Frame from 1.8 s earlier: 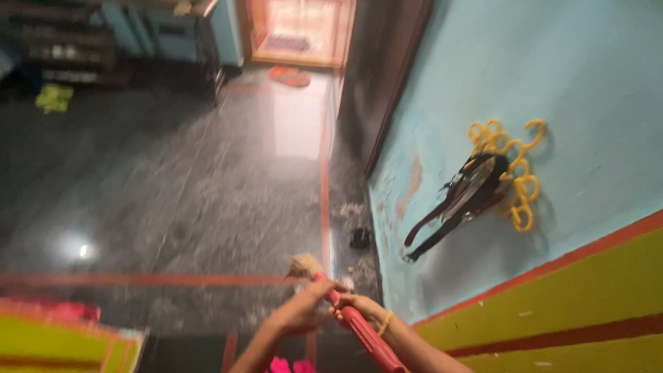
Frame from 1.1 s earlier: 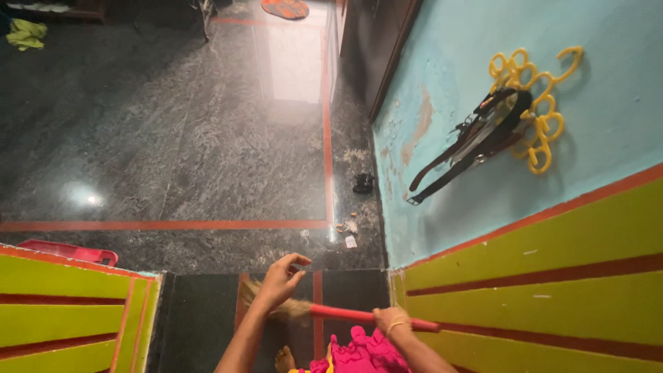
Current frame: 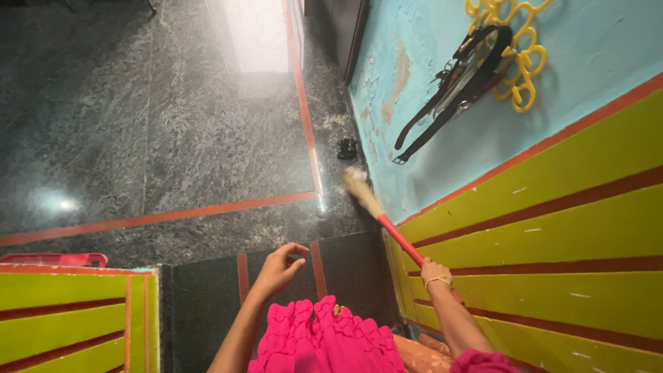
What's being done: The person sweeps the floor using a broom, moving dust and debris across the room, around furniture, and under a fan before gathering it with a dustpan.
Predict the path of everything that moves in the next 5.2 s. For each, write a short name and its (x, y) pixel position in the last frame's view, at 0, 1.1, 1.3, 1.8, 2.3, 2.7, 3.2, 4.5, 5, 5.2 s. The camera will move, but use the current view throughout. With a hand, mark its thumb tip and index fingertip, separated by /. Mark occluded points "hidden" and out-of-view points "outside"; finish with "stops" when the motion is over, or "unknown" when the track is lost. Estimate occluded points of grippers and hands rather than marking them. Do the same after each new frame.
grass broom with red handle: (387, 224) (295, 272) (316, 226) (241, 288) (253, 200) (166, 246) (151, 183) (122, 137) (68, 158) (78, 166)
left hand: (303, 261)/(305, 251) (279, 257)/(279, 247) (252, 264)/(251, 255) (227, 250)/(227, 241) (194, 258)/(195, 251) (161, 233)/(163, 226) (117, 214)/(119, 208) (61, 158)/(62, 155) (64, 138)/(64, 136) (68, 136)/(69, 134)
right hand: (422, 263)/(426, 261) (351, 274)/(358, 276) (354, 254)/(360, 250) (284, 277)/(285, 269) (277, 247)/(288, 237) (233, 253)/(235, 246) (190, 224)/(201, 211) (167, 146)/(177, 142) (137, 151)/(138, 144) (138, 147)/(139, 142)

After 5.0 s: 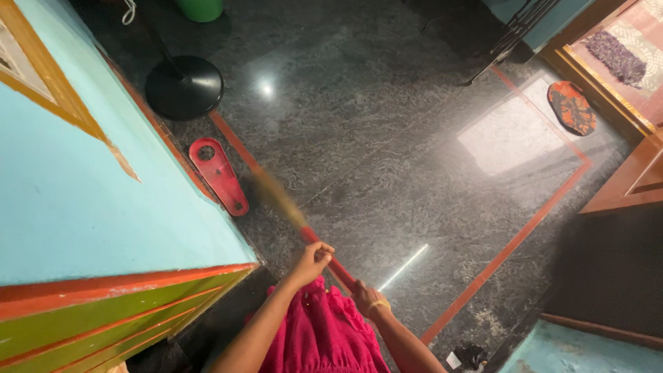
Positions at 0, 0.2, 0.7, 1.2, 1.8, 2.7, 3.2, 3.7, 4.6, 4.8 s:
grass broom with red handle: (308, 232) (305, 243) (302, 192) (321, 168) (302, 136) (245, 120) (277, 110) (264, 111) (295, 121) (304, 134)
left hand: (330, 257)/(331, 252) (334, 258)/(335, 253) (308, 223)/(310, 219) (283, 184)/(285, 181) (272, 137)/(274, 135) (259, 123)/(260, 122) (246, 131)/(247, 129) (251, 136)/(253, 132) (265, 142)/(267, 140) (281, 140)/(284, 137)
right hand: (350, 293)/(356, 281) (354, 288)/(357, 278) (326, 256)/(335, 250) (321, 213)/(328, 217) (314, 177)/(319, 179) (292, 159)/(295, 149) (288, 148)/(293, 151) (290, 145)/(293, 148) (300, 153)/(303, 162) (301, 171)/(305, 180)

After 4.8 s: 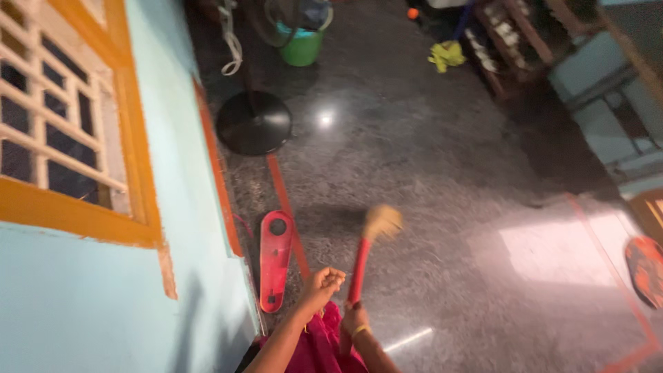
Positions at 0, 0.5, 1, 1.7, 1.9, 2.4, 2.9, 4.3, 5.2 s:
grass broom with red handle: (364, 252) (370, 281) (333, 301) (355, 264) (354, 279) (381, 228) (369, 211) (316, 189) (298, 174)
left hand: (340, 280)/(344, 275) (356, 297)/(359, 295) (358, 327)/(362, 325) (387, 313)/(388, 301) (392, 311)/(392, 302) (368, 267)/(368, 261) (338, 225)/(339, 221) (358, 189)/(361, 188) (299, 179)/(303, 178)
right hand: (347, 294)/(348, 303) (366, 345)/(369, 344) outside (381, 344)/(389, 333) (395, 344)/(397, 330) (384, 296)/(393, 293) (372, 257)/(375, 258) (356, 230)/(356, 223) (319, 225)/(326, 222)

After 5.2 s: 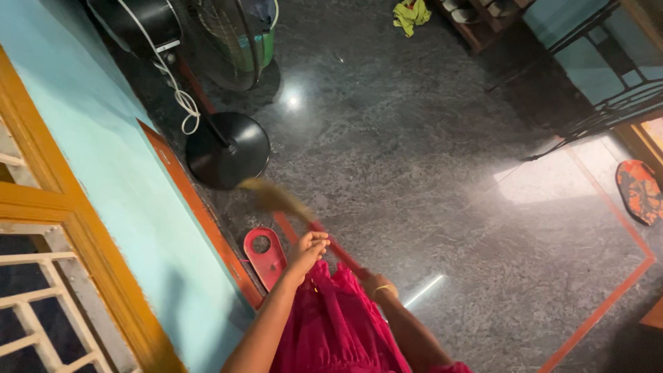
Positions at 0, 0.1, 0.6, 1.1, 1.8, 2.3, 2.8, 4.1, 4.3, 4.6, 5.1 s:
grass broom with red handle: (314, 225) (341, 221) (267, 189) (371, 216) (435, 310) (415, 342) (372, 266) (377, 172) (387, 152) (310, 141) (339, 141)
left hand: (324, 243)/(327, 238) (319, 244)/(322, 238) (302, 247)/(305, 241) (326, 247)/(329, 243) (374, 312)/(378, 309) (399, 327)/(396, 311) (392, 315)/(392, 305) (358, 202)/(359, 198) (364, 181)/(363, 177) (358, 160)/(358, 156) (325, 152)/(324, 149)
right hand: (356, 279)/(359, 270) (360, 271)/(364, 269) (312, 240)/(315, 231) (355, 262)/(362, 262) (410, 366)/(419, 363) outside (389, 353)/(397, 339) (396, 218)/(399, 215) (374, 195)/(382, 192) (353, 194)/(359, 189) (318, 184)/(324, 185)

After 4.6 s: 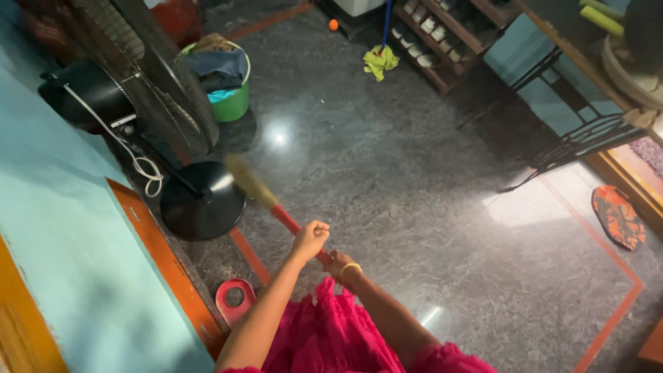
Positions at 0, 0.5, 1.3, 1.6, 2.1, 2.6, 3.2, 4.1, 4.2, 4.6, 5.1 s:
grass broom with red handle: (280, 212) (310, 211) (286, 211) (237, 233) (285, 197) (264, 204) (225, 196) (260, 167) (267, 161) (293, 162) (263, 151)
black pedestal fan: (137, 116) (137, 116) (137, 116) (137, 116) (137, 116) (137, 116) (137, 116) (146, 133) (147, 133) (127, 125) (117, 131)
left hand: (327, 233)/(327, 228) (291, 228)/(291, 224) (276, 234)/(278, 229) (276, 232)/(277, 228) (280, 228)/(281, 224) (262, 226)/(259, 222) (219, 209)/(197, 207) (180, 182)/(156, 181) (180, 178)/(165, 171) (164, 175)/(138, 177) (164, 176)/(139, 176)
right hand: (325, 267)/(333, 259) (288, 258)/(296, 257) (273, 269)/(285, 266) (284, 286)/(286, 267) (286, 259)/(297, 248) (281, 253)/(287, 241) (254, 239)/(259, 240) (262, 190)/(263, 187) (266, 177)/(265, 173) (268, 156)/(264, 159) (256, 154)/(243, 153)

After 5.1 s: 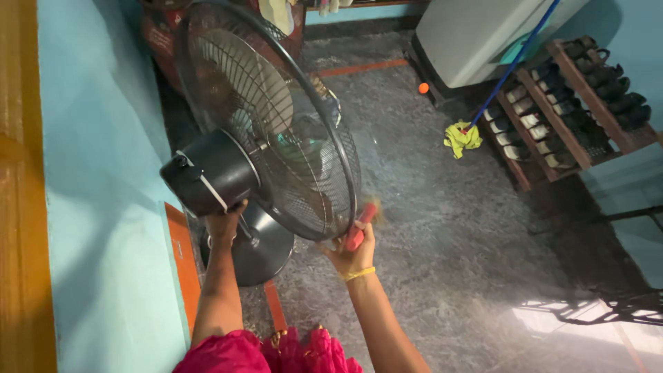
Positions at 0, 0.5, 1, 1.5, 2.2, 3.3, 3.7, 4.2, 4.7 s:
grass broom with red handle: (365, 219) (371, 240) (383, 298) (392, 327) (377, 354) (460, 349) (373, 280) (494, 278) (388, 244)
black pedestal fan: (249, 171) (251, 198) (269, 242) (295, 251) (295, 228) stops
left hand: (247, 200)/(224, 192) (254, 223)/(234, 216) (271, 256)/(242, 236) (280, 264)/(263, 250) outside/(368, 372) (410, 348)/(409, 341) (432, 328)/(430, 322) (446, 294)/(441, 289) (445, 252)/(441, 250)
right hand: (358, 221)/(341, 211) (362, 250)/(346, 243) (375, 305)/(356, 294) (379, 334)/(364, 323) outside outside (412, 356)/(416, 353) (477, 324)/(476, 332) (448, 298)/(447, 285)

